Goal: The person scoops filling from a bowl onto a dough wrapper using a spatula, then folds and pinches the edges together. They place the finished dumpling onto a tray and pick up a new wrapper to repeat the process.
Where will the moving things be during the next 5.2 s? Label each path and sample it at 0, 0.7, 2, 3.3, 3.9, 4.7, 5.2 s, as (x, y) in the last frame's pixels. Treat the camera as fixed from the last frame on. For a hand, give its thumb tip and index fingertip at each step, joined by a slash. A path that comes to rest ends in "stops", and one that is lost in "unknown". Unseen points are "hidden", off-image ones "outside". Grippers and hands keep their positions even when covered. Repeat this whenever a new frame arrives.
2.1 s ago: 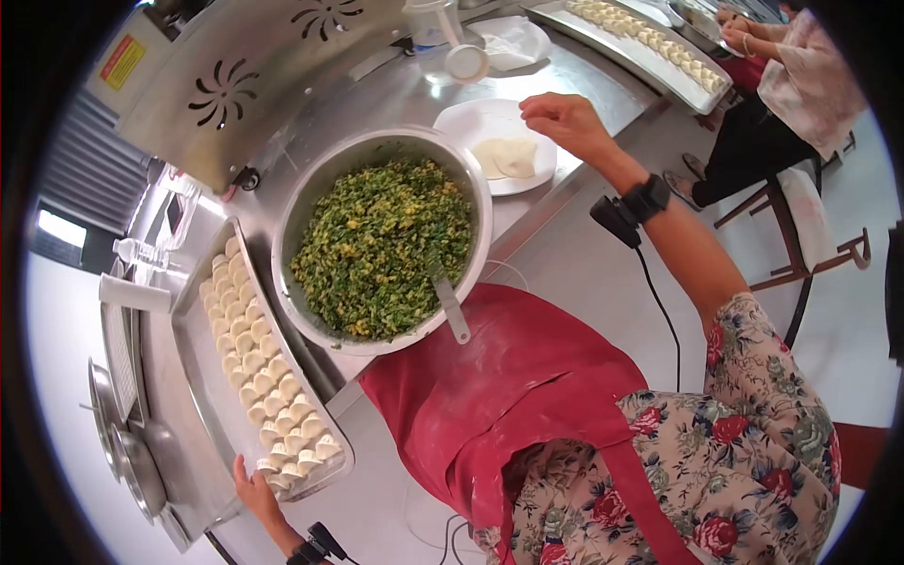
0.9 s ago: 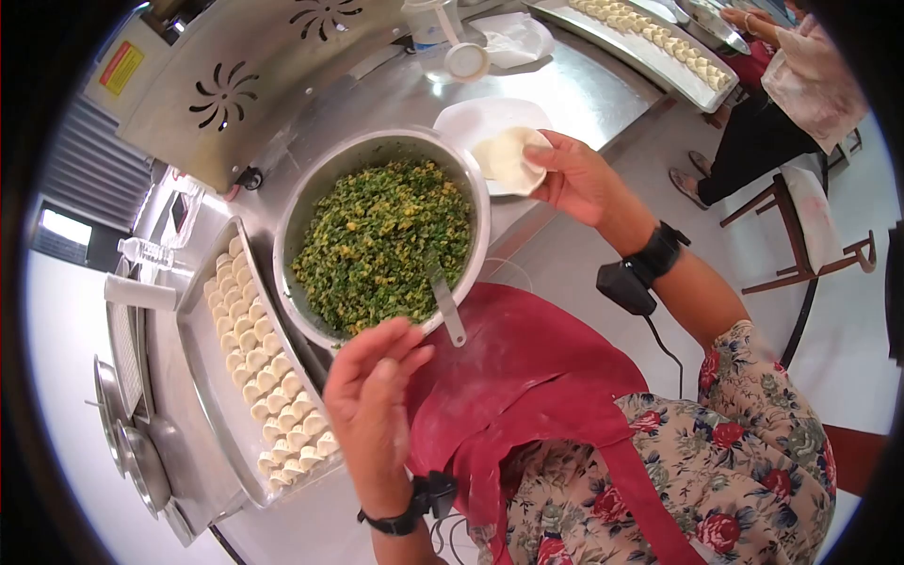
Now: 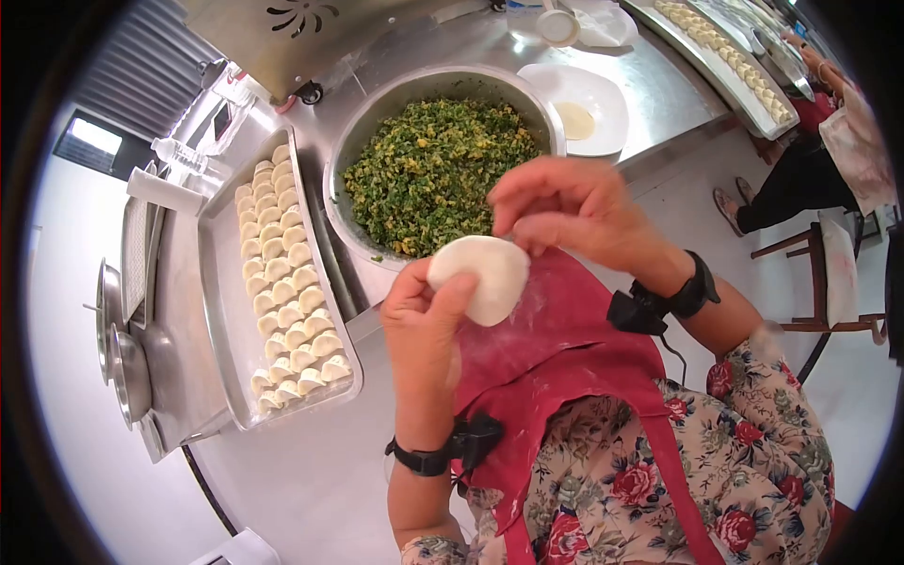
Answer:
round dough wrapper (dumpling): (479, 278) (436, 319) (391, 289) hidden (391, 275) (425, 259) (430, 266)
flat metal spatula: hidden (521, 198) (486, 164) (478, 200) (480, 177) (485, 228) (548, 159)
left hand: (463, 277)/(444, 254) (423, 320)/(423, 296) (362, 294)/(379, 268) unknown
right hand: (523, 233)/(498, 197) (508, 194)/(501, 190) (500, 131)/(488, 131) (489, 178)/(479, 181) (514, 145)/(496, 143) (543, 174)/(519, 173) (588, 132)/(575, 123)

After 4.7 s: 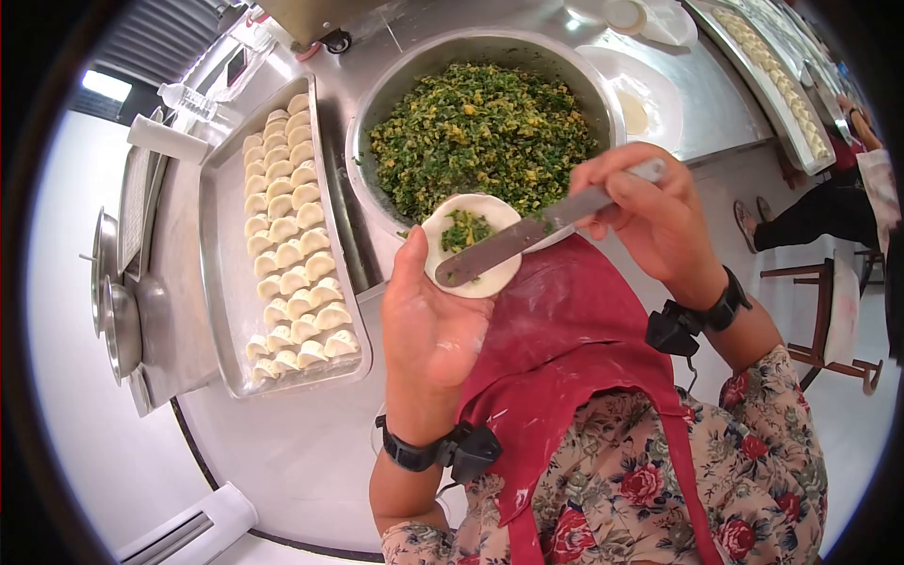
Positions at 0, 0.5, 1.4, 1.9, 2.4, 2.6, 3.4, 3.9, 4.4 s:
round dough wrapper (dumpling): (472, 246) (475, 254) (529, 300) (544, 311) (546, 318) (530, 307) (517, 289) (506, 293) (492, 297)
flat metal spatula: (548, 223) (614, 157) (581, 234) (581, 234) hidden hidden hidden hidden hidden
left hand: (411, 231)/(458, 203) (415, 235)/(461, 208) (495, 265)/(536, 245) (581, 324)/(574, 261) (561, 328)/(551, 244) (551, 316)/(545, 260) (541, 299)/(502, 244) (534, 306)/(500, 245) (523, 299)/(473, 241)
right hand: (623, 178)/(597, 170) (663, 139)/(650, 125) (580, 304)/(570, 285) (558, 298)/(556, 280) (565, 299)/(558, 284) (567, 292)/(559, 276) (548, 301)/(562, 266) (534, 297)/(541, 242) (524, 298)/(539, 262)

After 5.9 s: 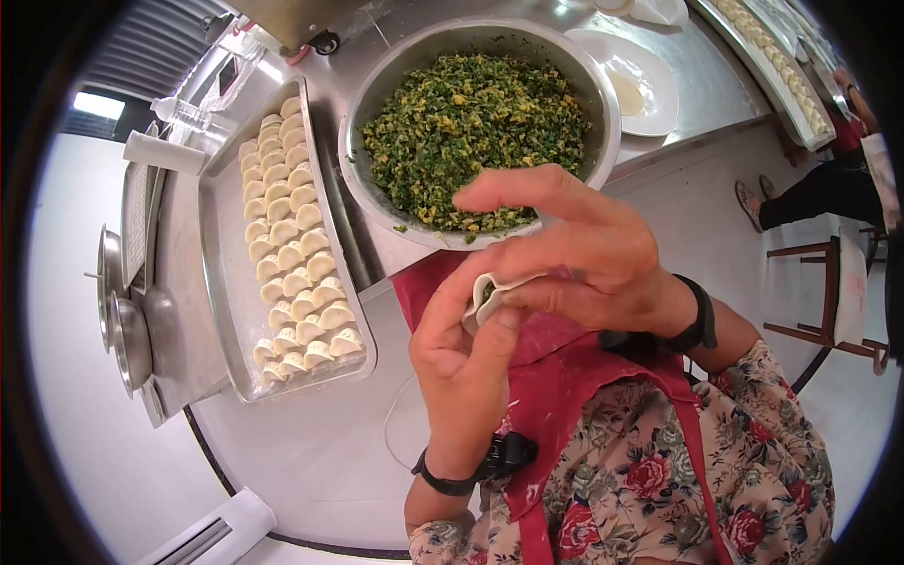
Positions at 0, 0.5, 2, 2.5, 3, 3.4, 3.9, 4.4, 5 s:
round dough wrapper (dumpling): (492, 295) (498, 294) (512, 286) (504, 287) (512, 281) (498, 279) (510, 274) (517, 283) (532, 296)
left hand: (509, 309)/(488, 249) (504, 304)/(479, 245) (515, 306)/(484, 242) (499, 298)/(475, 236) (509, 296)/(480, 236) (491, 294)/(470, 231) (506, 291)/(482, 234) (503, 287)/(486, 233) (518, 297)/(491, 236)
right hand: (505, 301)/(511, 265) (507, 298)/(510, 267) (511, 297)/(508, 260) (509, 295)/(504, 268) (508, 290)/(503, 257) (504, 292)/(505, 263) (503, 281)/(501, 256) (509, 280)/(507, 256) (518, 300)/(513, 283)

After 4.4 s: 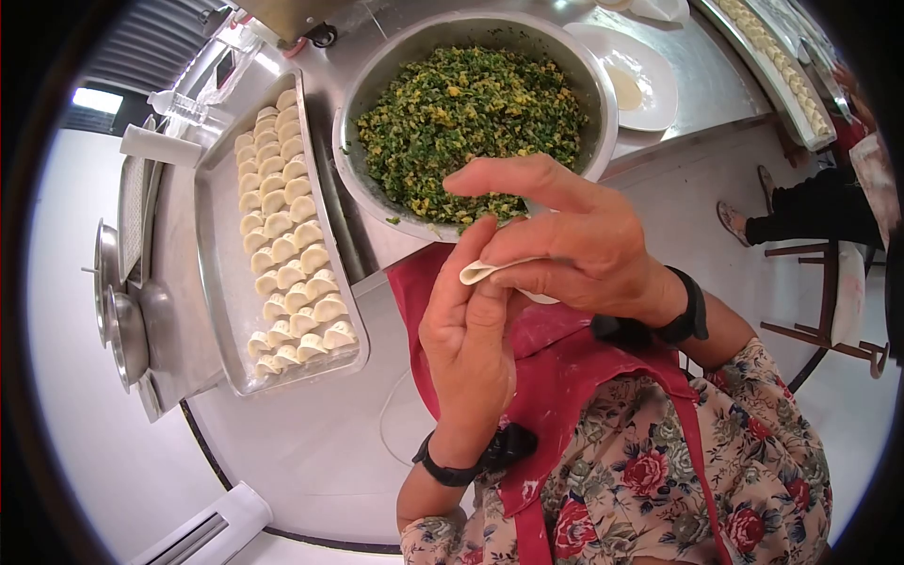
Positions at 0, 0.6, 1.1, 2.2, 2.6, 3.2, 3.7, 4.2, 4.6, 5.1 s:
round dough wrapper (dumpling): (508, 275) (524, 288) (529, 296) (543, 287) (556, 295) (534, 288) (525, 273) (519, 272) (525, 280) (516, 278)
left hand: (494, 279)/(478, 225) (509, 290)/(484, 228) (473, 275)/(510, 237) (434, 274)/(518, 236) (445, 270)/(522, 235) (467, 264)/(510, 229) (483, 270)/(502, 223) (480, 270)/(504, 220) (466, 261)/(502, 216) (463, 261)/(499, 211)
right hand: (500, 271)/(498, 247) (509, 292)/(504, 275) (512, 296)/(507, 274) (521, 292)/(516, 275) (529, 306)/(518, 279) (528, 304)/(508, 279) (518, 289)/(499, 254) (525, 300)/(512, 267) (519, 295)/(504, 253) (497, 280)/(495, 249)

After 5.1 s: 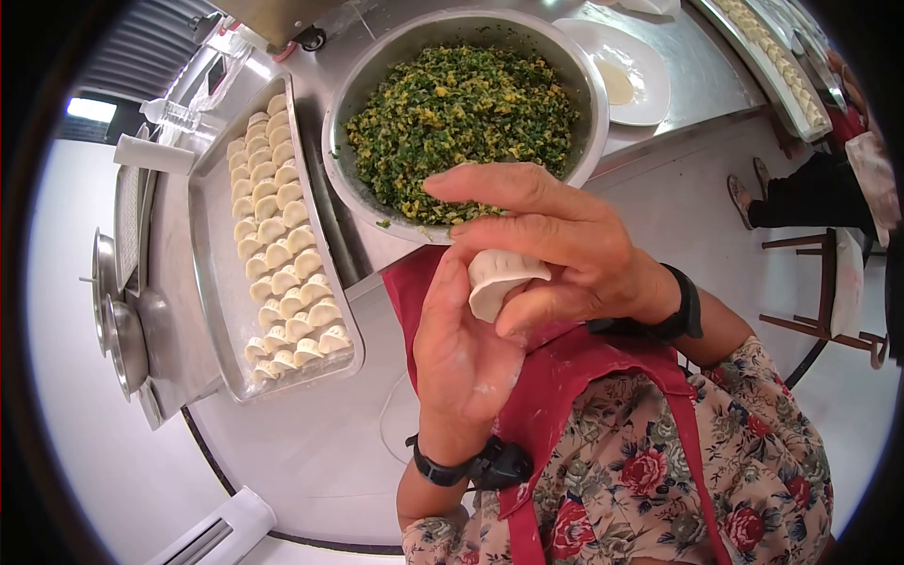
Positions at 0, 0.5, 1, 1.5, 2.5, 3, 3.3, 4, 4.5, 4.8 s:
round dough wrapper (dumpling): (503, 281) (498, 287) (499, 299) (492, 307) (517, 289) hidden hidden hidden (228, 294) (233, 328)
left hand: (448, 265)/(486, 214) (441, 267)/(481, 222) (441, 267)/(485, 232) (446, 270)/(490, 227) (424, 263)/(514, 231) (487, 243)/(566, 226) (494, 242)/(558, 223) (499, 243)/(552, 218) (227, 302)/(220, 276) (232, 331)/(232, 315)
right hand: (484, 284)/(480, 253) (499, 314)/(471, 244) (498, 351)/(470, 260) (503, 333)/(478, 273) (533, 329)/(512, 296) (542, 328)/(535, 309) (545, 331)/(546, 314) (556, 343)/(558, 322) (598, 205)/(575, 169) (621, 173)/(607, 163)

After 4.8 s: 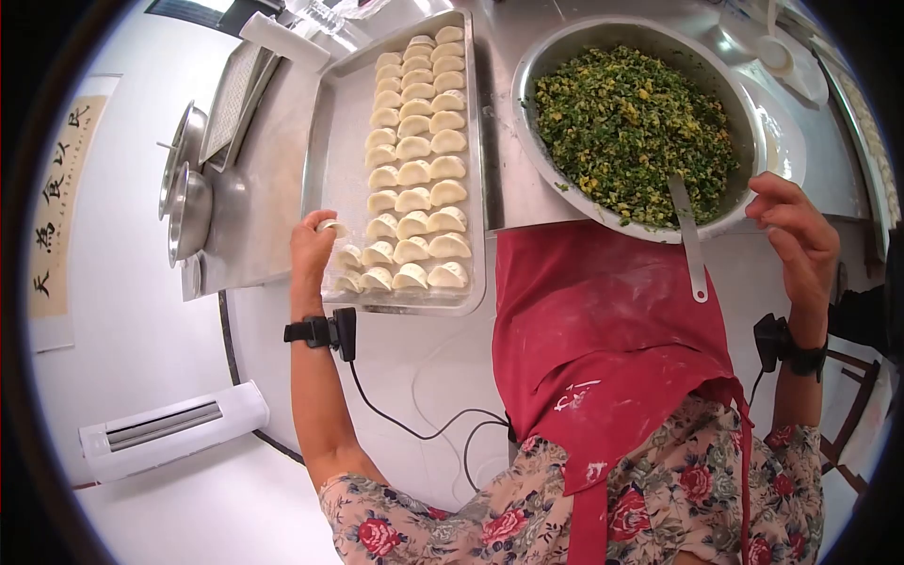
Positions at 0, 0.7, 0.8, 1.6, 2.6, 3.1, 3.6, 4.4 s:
round dough wrapper (dumpling): (332, 229) (352, 234) stops
round dough wrapper: (769, 154) (769, 154) (769, 154) (769, 154) (769, 154) (746, 144) (779, 148) (585, 266)
left hand: (330, 231)/(336, 216) (348, 239)/(360, 224) (348, 240)/(359, 224) (341, 249)/(333, 232) (326, 243)/(321, 223) (494, 282)/(504, 241) (600, 277)/(609, 235) (608, 259)/(604, 239)
right hand: (772, 234)/(765, 222) (760, 231)/(752, 221) (760, 231)/(752, 220) (754, 231)/(745, 221) (809, 202)/(808, 193) (767, 147)/(769, 141) (788, 141)/(787, 141) (711, 259)/(709, 244)

